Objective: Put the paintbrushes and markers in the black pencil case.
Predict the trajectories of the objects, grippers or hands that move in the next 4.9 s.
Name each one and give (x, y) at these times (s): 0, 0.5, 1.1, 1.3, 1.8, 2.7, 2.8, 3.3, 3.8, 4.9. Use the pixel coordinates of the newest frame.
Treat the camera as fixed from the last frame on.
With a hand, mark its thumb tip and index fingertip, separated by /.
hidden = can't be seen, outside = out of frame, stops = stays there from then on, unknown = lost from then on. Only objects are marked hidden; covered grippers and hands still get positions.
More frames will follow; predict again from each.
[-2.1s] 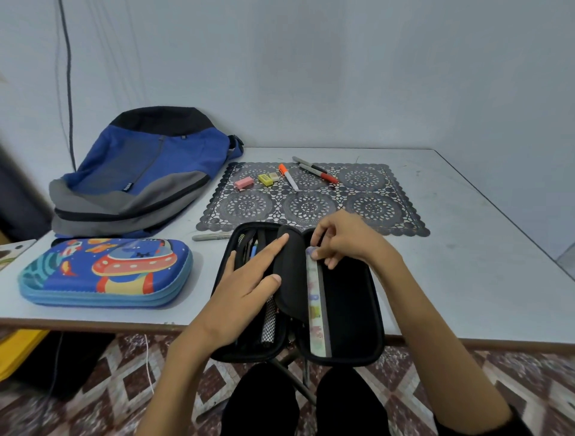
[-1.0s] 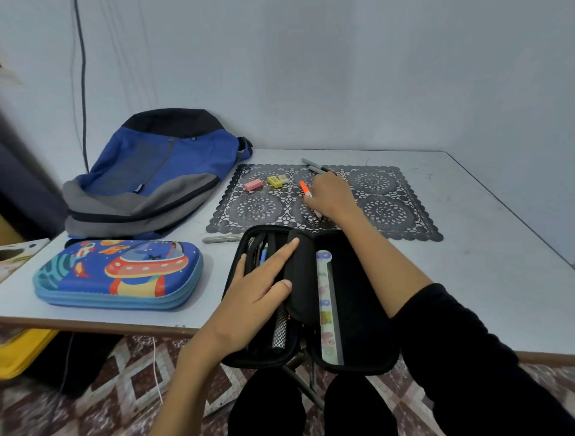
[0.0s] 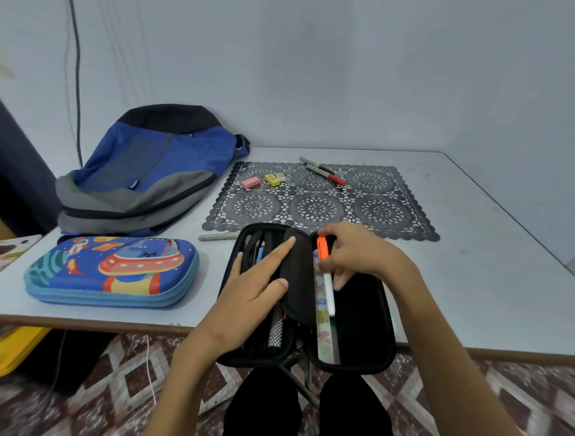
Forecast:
white marker with orange cap: (327, 275) (319, 286) (319, 286) (319, 286) (319, 286) (319, 286) (319, 286) (321, 313) stops
gray marker with blue cap: (219, 236) (219, 236) (218, 237) (219, 226) (297, 227) (325, 296) (325, 297) (336, 319) stops
left hand: (285, 279)/(299, 236) (285, 278)/(299, 236) (285, 277)/(307, 246) (287, 278)/(301, 238) stops
right hand: (321, 271)/(319, 241) (283, 210)/(277, 196) (236, 227)/(226, 220) (239, 219)/(234, 216) (306, 232)/(299, 223) (319, 257)/(313, 246) (318, 260)/(313, 247) (320, 282)/(315, 267) (324, 275)/(324, 269) (340, 191)/(338, 191)

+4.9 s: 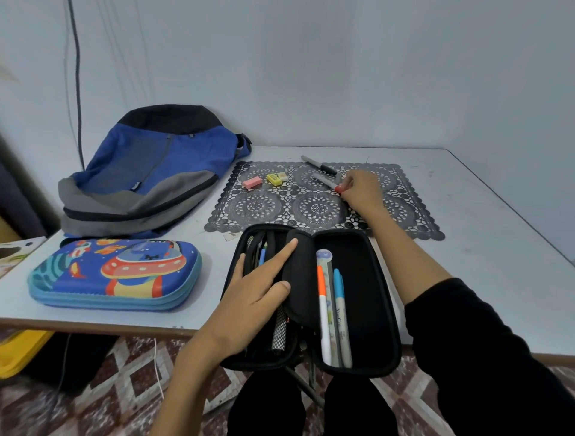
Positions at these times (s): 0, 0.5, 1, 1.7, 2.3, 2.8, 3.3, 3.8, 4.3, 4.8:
gray marker with red cap: (330, 183) (355, 230) (356, 324) (347, 320) stops
gray marker with black cap: (319, 165) (319, 165) (319, 165) (319, 165) (319, 165) (317, 161) (327, 175) (355, 184) (362, 325) (354, 319)
right hand: (342, 190)/(341, 190) (347, 197)/(349, 186) (346, 277)/(342, 274) (338, 266)/(337, 267) (326, 189)/(334, 171) (324, 185)/(330, 183) (343, 185)/(342, 185) (357, 144)/(359, 137) (345, 270)/(346, 274) (337, 227)/(337, 231)

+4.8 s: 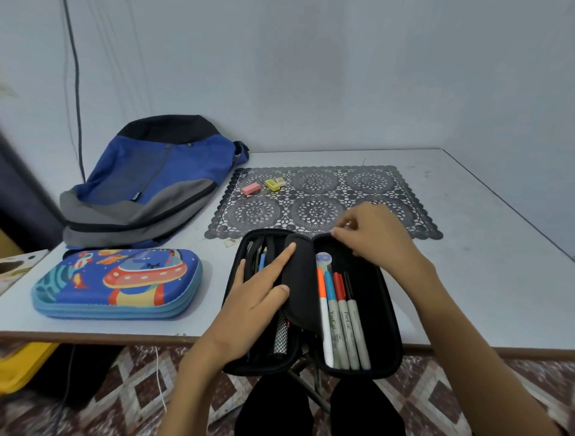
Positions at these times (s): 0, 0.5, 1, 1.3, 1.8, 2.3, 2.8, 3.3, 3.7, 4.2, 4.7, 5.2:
pink eraser: (251, 189) (251, 189) (258, 182) (262, 178) (326, 243) stops
yellow eraser: (271, 185) (271, 185) (271, 185) (271, 185) (271, 185) (271, 185) (271, 185) (275, 194) (307, 215) (327, 253) stops
right hand: (334, 228)/(335, 232) (264, 191)/(261, 176) (257, 190)/(250, 191) (267, 183)/(257, 183) (326, 246)/(331, 241) (331, 255)/(333, 249) (279, 197)/(281, 189) (283, 196)/(283, 194) (322, 214)/(316, 209) (340, 258)/(333, 254) (307, 186)/(305, 186) (290, 195)/(281, 188)

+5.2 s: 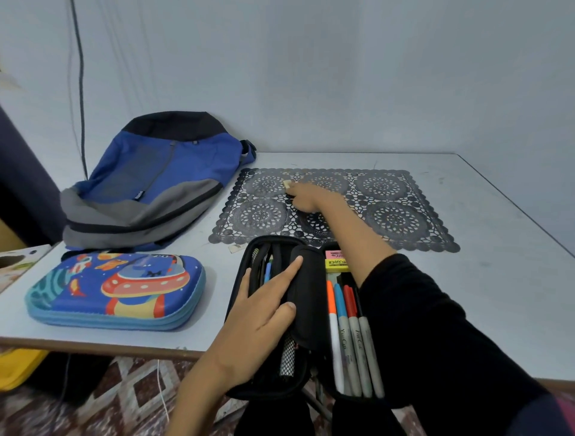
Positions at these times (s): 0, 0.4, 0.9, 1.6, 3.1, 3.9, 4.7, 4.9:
black dinosaur pencil case: (321, 318) (321, 318) (321, 320) (316, 320) (315, 306) (328, 260) (324, 273) (326, 274)
small cream eraser: (287, 184) (311, 205) (355, 242) (388, 322) stops
left hand: (291, 302)/(308, 253) (293, 303)/(310, 254) (293, 304)/(311, 254) (371, 305)/(361, 239) (233, 329)/(241, 310) (259, 252)/(254, 236) (286, 211)/(288, 209) (296, 229)/(295, 217)
right hand: (299, 199)/(290, 192) (313, 208)/(309, 201) (350, 244)/(352, 236) (370, 245)/(367, 239) (378, 244)/(364, 237) (398, 229)/(390, 224) (402, 310)/(418, 314) (377, 241)/(374, 220)

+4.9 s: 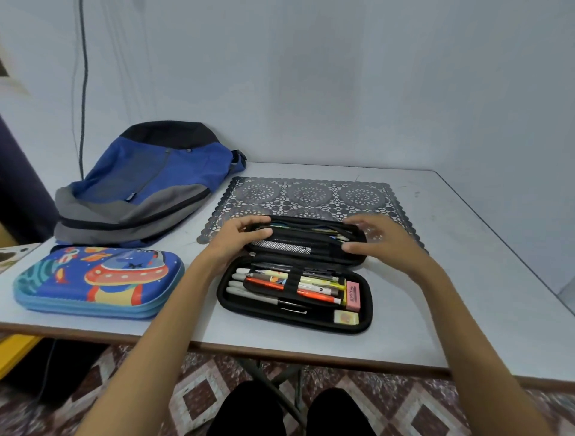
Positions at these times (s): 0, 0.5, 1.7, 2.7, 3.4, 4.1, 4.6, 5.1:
black dinosaur pencil case: (297, 274) (296, 270) (294, 286) stops
left hand: (272, 232)/(273, 220) (267, 228)/(269, 217) (219, 292)/(248, 276) (222, 264)/(246, 255) (231, 263)/(246, 260) (234, 257)/(246, 258) (224, 260)/(230, 261) (212, 277)/(219, 273)
right hand: (343, 244)/(342, 225) (318, 237)/(314, 224) (305, 320)/(309, 285) (298, 330)/(305, 302) (297, 325)/(287, 281) (298, 321)/(286, 279) stops

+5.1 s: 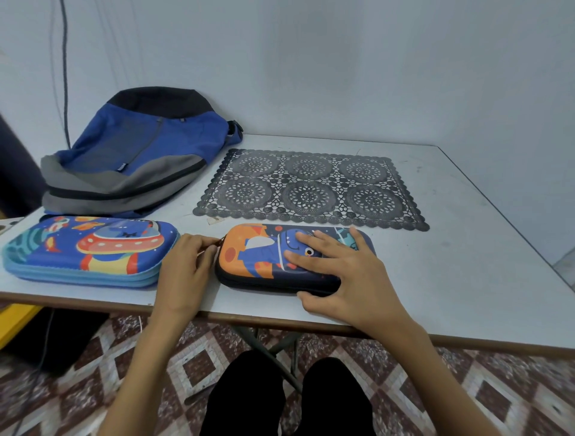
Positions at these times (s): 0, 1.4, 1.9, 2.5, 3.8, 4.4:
left hand: (209, 249)/(217, 245) (266, 309)/(267, 311) (275, 250)/(278, 230) (299, 247)/(310, 227) (298, 249)/(308, 231) (298, 249)/(309, 232)
right hand: (300, 291)/(285, 251) (276, 296)/(268, 278) (277, 300)/(275, 302) (297, 296)/(299, 300) (385, 271)/(384, 268) (349, 228)/(340, 225)

